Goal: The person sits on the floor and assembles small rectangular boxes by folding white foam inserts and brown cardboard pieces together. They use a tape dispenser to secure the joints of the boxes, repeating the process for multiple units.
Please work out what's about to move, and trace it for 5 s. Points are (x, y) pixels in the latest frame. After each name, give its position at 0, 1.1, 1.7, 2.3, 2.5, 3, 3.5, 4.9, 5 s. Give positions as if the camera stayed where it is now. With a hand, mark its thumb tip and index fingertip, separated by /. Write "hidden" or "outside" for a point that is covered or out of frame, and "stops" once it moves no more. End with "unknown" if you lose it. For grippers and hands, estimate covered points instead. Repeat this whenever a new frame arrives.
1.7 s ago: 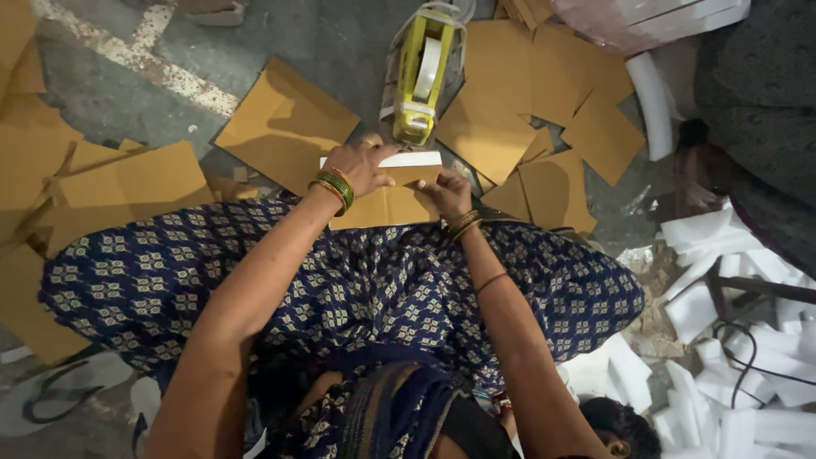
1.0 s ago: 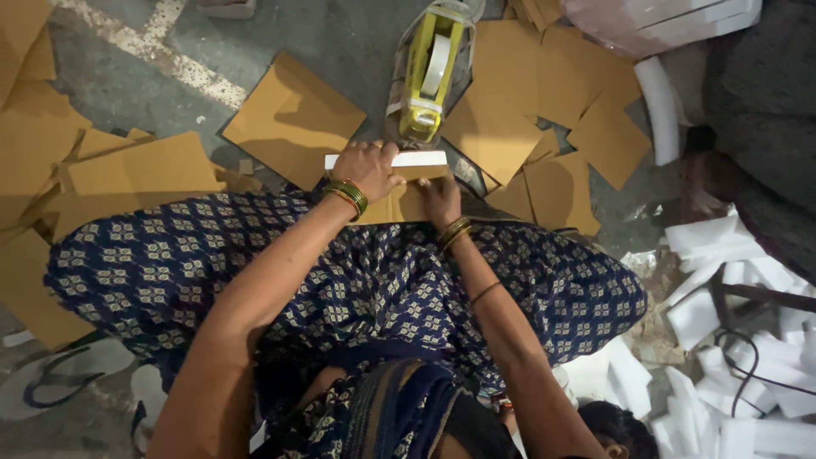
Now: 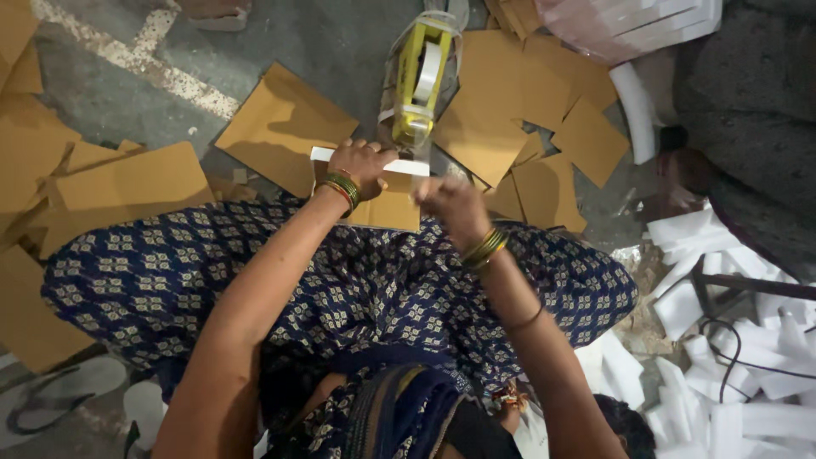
folded cardboard and foam box: (374, 191) (369, 192) (371, 191) (366, 189) (367, 190) (368, 190) (369, 188) (384, 189) (395, 173)
left hand: (381, 185)/(389, 157) (388, 168)/(384, 160) (390, 177)/(385, 160) (397, 185)/(379, 154) (397, 186)/(382, 155) (402, 188)/(384, 155) (391, 175)/(385, 161) (375, 180)/(364, 113) (366, 164)/(354, 111)
right hand: (424, 188)/(425, 193) (398, 191)/(400, 197) (393, 185)/(395, 190) (402, 200)/(404, 204) (398, 200)/(403, 202) (431, 188)/(428, 190) (415, 148)/(416, 151) (414, 190)/(426, 168) (430, 188)/(442, 169)

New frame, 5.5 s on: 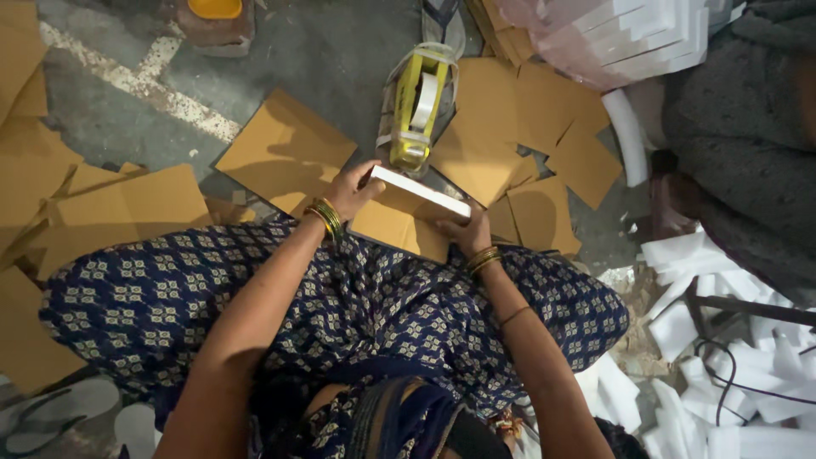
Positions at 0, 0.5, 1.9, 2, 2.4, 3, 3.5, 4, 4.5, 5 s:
folded cardboard and foam box: (408, 212) (408, 211) (422, 213) (421, 214) (415, 219) (413, 222) (411, 227) (420, 213) (400, 211) (366, 220)
left hand: (381, 185)/(377, 160) (376, 180)/(378, 161) (396, 195)/(388, 168) (397, 196)/(389, 169) (395, 194)/(387, 172) (387, 203)/(387, 182) (385, 218)/(383, 186) (384, 214)/(391, 173) (400, 193)/(401, 173) (398, 205)/(403, 189)
right hand: (439, 222)/(456, 203) (441, 221)/(452, 196) (394, 209)/(391, 210) (405, 207)/(403, 206) (409, 160)/(411, 162) (394, 181)/(397, 173) (389, 185)/(397, 170) (409, 189)/(417, 173) (448, 183)/(462, 181) (421, 148)/(420, 146)

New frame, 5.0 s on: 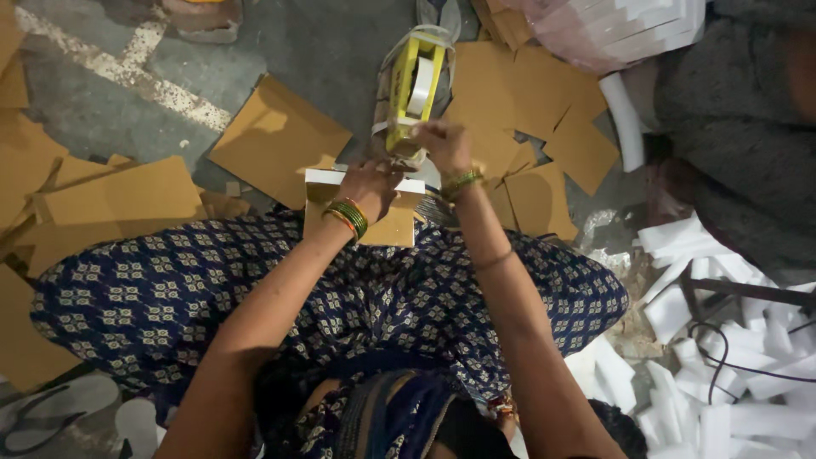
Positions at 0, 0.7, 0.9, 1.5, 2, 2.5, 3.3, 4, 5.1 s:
folded cardboard and foam box: (363, 208) (360, 205) (358, 202) (357, 209) (359, 207) (362, 200) (402, 200) (408, 203) (414, 205)
left hand: (395, 192)/(399, 175) (397, 209)/(396, 173) (404, 201)/(394, 171) (405, 200)/(392, 172) (387, 196)/(390, 173) (397, 204)/(403, 172) (371, 169)/(371, 146) (387, 175)/(389, 161) (395, 179)/(389, 156)
right hand: (417, 133)/(416, 131) (402, 218)/(408, 215) (407, 217)/(419, 207) (399, 211)/(410, 187) (424, 161)/(414, 160) (403, 195)/(399, 188) (435, 205)/(446, 182) (414, 149)/(411, 151) (403, 149)/(409, 155)

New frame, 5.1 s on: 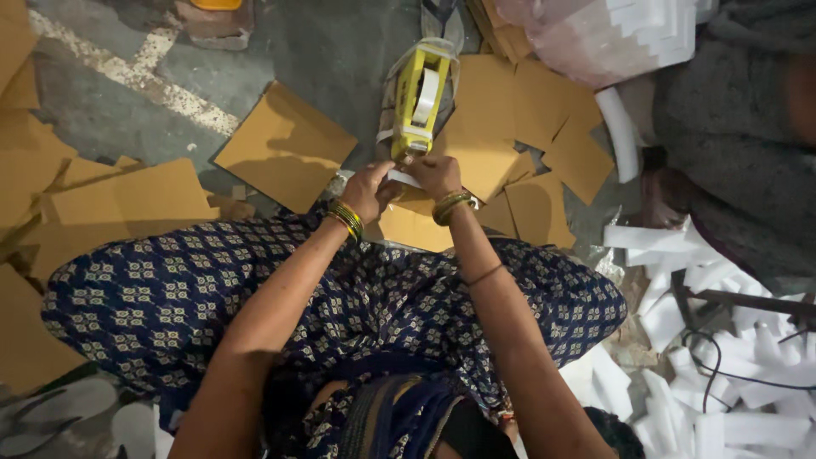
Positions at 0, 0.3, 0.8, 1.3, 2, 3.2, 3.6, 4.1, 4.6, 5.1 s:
folded cardboard and foam box: (418, 214) (416, 219) (416, 223) (449, 209) hidden hidden hidden hidden hidden hidden
brown cardboard sheet: (284, 147) (284, 147) (284, 147) (284, 147) (290, 144) (306, 158) (299, 144) (374, 214) (372, 223) (383, 218)
folded white foam insert: hidden hidden hidden hidden hidden (564, 63) (469, 117) (480, 173) (482, 178) (464, 224)
left hand: (400, 189)/(394, 166) (386, 197)/(384, 172) (393, 217)/(392, 189) (357, 208)/(353, 177) (289, 175)/(229, 136) (274, 166)/(253, 158) (242, 136)/(241, 126) (373, 182)/(372, 160) (370, 224)/(364, 177) (375, 187)/(378, 184)
right hand: (408, 159)/(412, 166) (396, 171)/(406, 171) (414, 187)/(410, 179) (499, 190)/(488, 168) (473, 150)/(480, 127) (543, 120)/(554, 95) (516, 187)/(526, 171) (510, 233)/(515, 226) (510, 232)/(510, 230) (456, 258)/(461, 242)

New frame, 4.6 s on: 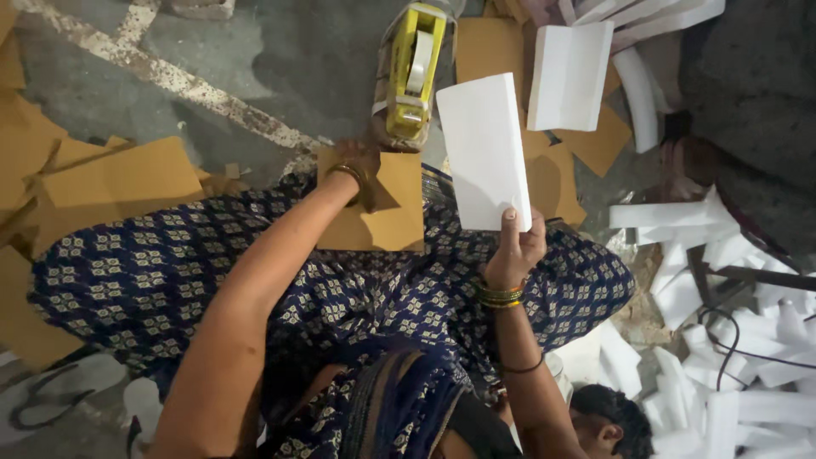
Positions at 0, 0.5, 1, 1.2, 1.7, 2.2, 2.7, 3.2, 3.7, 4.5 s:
brown cardboard sheet: (371, 201) (382, 196) (354, 200) (354, 198) (408, 149) hidden hidden hidden hidden hidden
folded white foam insert: (485, 153) (465, 203) (402, 198) (405, 198) (381, 193) (386, 202) (387, 197) (373, 208) (394, 168) (396, 164)
folded white foam insert: (569, 77) (569, 77) (569, 77) (569, 77) (569, 77) (575, 76) (542, 27) stops
brown cardboard sheet: (490, 119) (490, 119) (490, 119) (490, 119) (490, 119) (490, 119) (505, 111) (455, 134) (380, 204) (381, 206)
left hand: (370, 202)/(364, 153) (375, 164)/(378, 160) (372, 156)/(373, 152) (379, 152)/(380, 148) (396, 150)/(390, 155) (403, 176)/(381, 166) (401, 179)/(379, 164) (396, 166)/(393, 154) (403, 148)/(402, 149) (385, 197)/(391, 162)
right hand: (513, 212)/(514, 209) (455, 239)/(462, 221) (407, 242)/(389, 217) (424, 250)/(391, 215) (378, 232)/(357, 195) (500, 135)/(508, 122) (519, 139)/(518, 126) (450, 190)/(449, 163) (385, 233)/(372, 202) (410, 194)/(417, 169)

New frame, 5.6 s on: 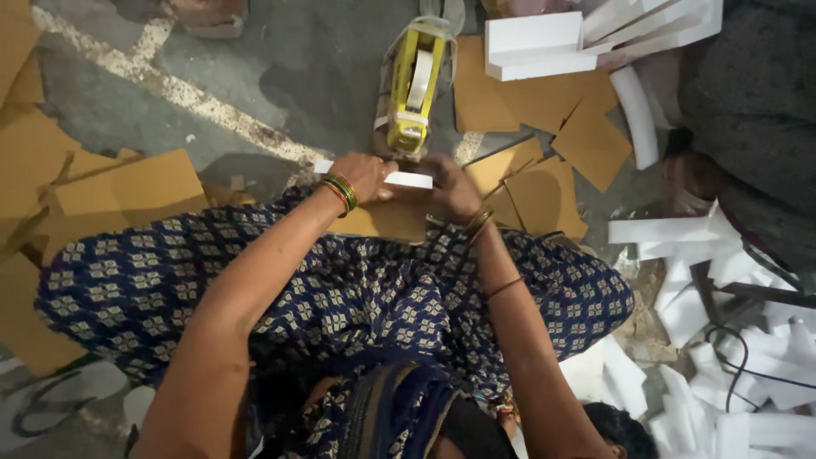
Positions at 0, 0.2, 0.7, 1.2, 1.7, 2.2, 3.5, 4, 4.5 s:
brown cardboard sheet: hidden hidden (400, 208) (399, 214) hidden hidden hidden (438, 176) (412, 142)
folded white foam insert: (386, 177) (387, 179) (381, 189) (407, 179) (399, 141) (389, 185) (388, 175) (396, 171) (410, 186)
brown cardboard sheet: (380, 213) (378, 215) (358, 164) (375, 171) (379, 184) (385, 213) (384, 208) (367, 151) (393, 227)
left hand: (394, 198)/(383, 175) (393, 196)/(373, 182) (366, 155)/(339, 154) (368, 158)/(351, 151) (367, 185)/(349, 156) (381, 196)/(397, 175) (389, 197)/(395, 166) (364, 157)/(365, 137) (388, 208)/(390, 180)
right hand: (421, 187)/(421, 163) (433, 123)/(432, 121) (444, 192)/(428, 181) (418, 193)/(417, 178) (411, 199)/(415, 178) (417, 197)/(430, 163) (428, 195)/(429, 162) (438, 194)/(437, 178) (445, 148)/(445, 133)

